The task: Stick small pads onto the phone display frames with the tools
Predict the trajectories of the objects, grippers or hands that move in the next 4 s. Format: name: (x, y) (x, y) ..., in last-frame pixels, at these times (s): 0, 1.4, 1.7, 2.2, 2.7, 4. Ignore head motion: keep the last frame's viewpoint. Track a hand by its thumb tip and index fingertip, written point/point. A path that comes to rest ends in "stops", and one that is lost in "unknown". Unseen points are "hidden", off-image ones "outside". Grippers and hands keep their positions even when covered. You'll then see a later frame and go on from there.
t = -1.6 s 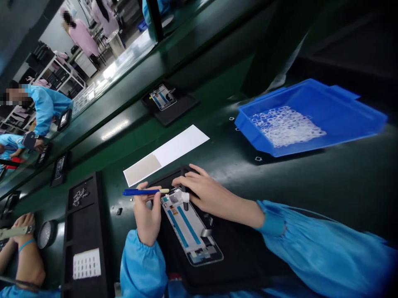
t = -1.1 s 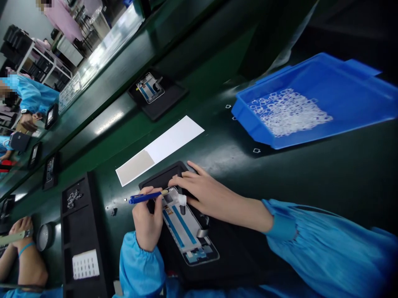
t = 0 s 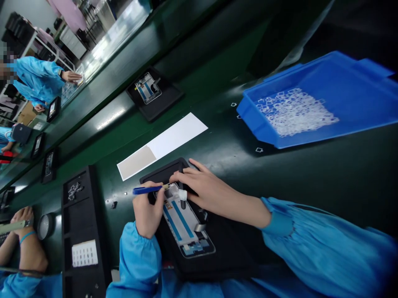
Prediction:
blue pen-like tool with cream tip: (150, 190) (159, 163) (158, 163) (156, 164) (157, 177) (166, 178)
black tweezers with white tag: (183, 195) (162, 138) (159, 135) (174, 130) (189, 175) (189, 178)
left hand: (159, 188)/(157, 186) (154, 166)/(155, 154) (153, 166)/(154, 155) (150, 167)/(153, 155) (162, 181)/(163, 185) (165, 185)/(166, 185)
right hand: (187, 188)/(171, 184) (151, 140)/(157, 143) (151, 139)/(156, 139) (156, 130)/(169, 135) (171, 178)/(180, 183) (173, 178)/(182, 186)

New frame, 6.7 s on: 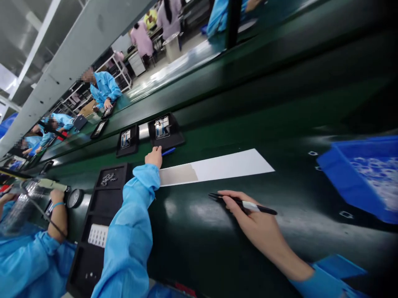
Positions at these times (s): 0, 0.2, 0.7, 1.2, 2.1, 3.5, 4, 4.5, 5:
blue pen-like tool with cream tip: (165, 152) (165, 150) outside (159, 209) (158, 198) (178, 250) (171, 212) (171, 204) (176, 204)
black tweezers with white tag: (244, 204) (247, 203) (267, 202) (245, 208) (235, 195) (235, 219) (236, 222) (243, 221) (241, 222)
black tray with yellow-tabbed phone display frame: (166, 132) (163, 134) (218, 238) (231, 262) (224, 250) stops
left hand: (159, 157)/(162, 148) (160, 152)/(161, 149) (198, 289)/(199, 281) (158, 211)/(161, 207) (157, 198)/(160, 195) (192, 247)/(200, 235) (170, 199)/(185, 217) (183, 203)/(177, 202) (188, 204)/(181, 205)
right hand: (224, 195)/(218, 195) (226, 194)/(216, 189) (242, 190)/(243, 176) (228, 201)/(225, 182) (228, 195)/(219, 182) (212, 213)/(210, 200) (210, 219)/(207, 201) (213, 214)/(210, 198) (216, 218)/(212, 201)

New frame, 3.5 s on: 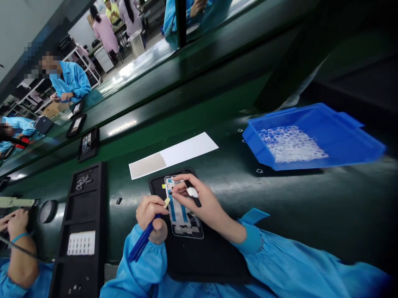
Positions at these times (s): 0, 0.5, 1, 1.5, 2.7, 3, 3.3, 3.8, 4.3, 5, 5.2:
blue pen-like tool with cream tip: (148, 232) (142, 200) (142, 192) (147, 191) (146, 190) (156, 182) (158, 175) (160, 174) (159, 174) (161, 171) (135, 174)
black tweezers with white tag: (192, 192) (192, 194) (196, 192) (195, 193) (192, 174) (188, 175) stops
left hand: (157, 225)/(168, 213) (140, 187)/(155, 201) (151, 188)/(148, 190) (155, 189)/(152, 191) (159, 187)/(153, 186) (167, 181)/(164, 181) (169, 176)/(167, 175) (171, 176)/(168, 175) (171, 175)/(167, 175) (172, 173)/(167, 174) (148, 171)/(151, 171)
right hand: (175, 192)/(174, 181) (174, 197)/(171, 183) (176, 192)/(173, 179) (177, 195)/(174, 182) (198, 176)/(180, 171) (187, 177)/(177, 173) (191, 177)/(178, 172) (195, 179)/(179, 172) (192, 178)/(179, 172) (189, 177)/(179, 173) (186, 177)/(179, 174)

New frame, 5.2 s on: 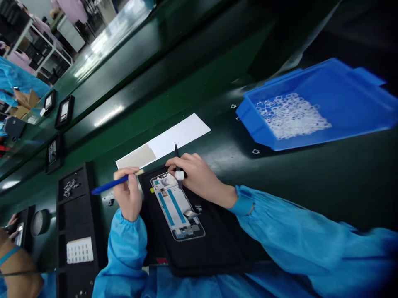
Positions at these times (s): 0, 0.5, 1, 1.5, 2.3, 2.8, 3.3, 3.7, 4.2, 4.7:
blue pen-like tool with cream tip: (118, 181) (173, 189) (161, 165) (161, 165) (156, 168) (158, 167) stops
black tweezers with white tag: (178, 170) (180, 172) (168, 139) (162, 138) (190, 166) (185, 165) stops
left hand: (132, 174)/(136, 174) (158, 188)/(165, 177) (157, 168)/(155, 158) (157, 169)/(156, 158) (159, 171)/(160, 175) (161, 173)/(162, 178) stops
right hand: (176, 171)/(168, 169) (174, 167)/(166, 167) (156, 142)/(157, 145) (153, 142)/(157, 144) (169, 170)/(181, 172) (169, 168)/(177, 172) stops

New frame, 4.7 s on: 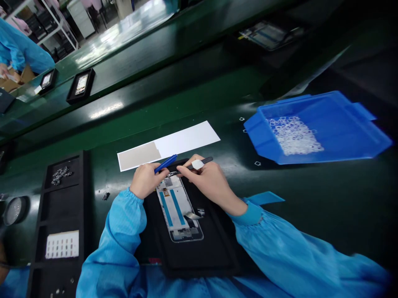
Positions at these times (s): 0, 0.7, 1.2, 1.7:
blue pen-like tool with cream tip: (164, 165) (169, 167) (168, 166) (156, 172)
black tweezers with white tag: (195, 165) (198, 168) (194, 171) (209, 170)
left hand: (165, 170)/(165, 176) (167, 173)/(164, 175) (167, 173)/(164, 176) (159, 176)/(160, 173)
right hand: (178, 165)/(184, 173) (181, 165)/(187, 174) (179, 168)/(185, 175) (193, 162)/(185, 160)

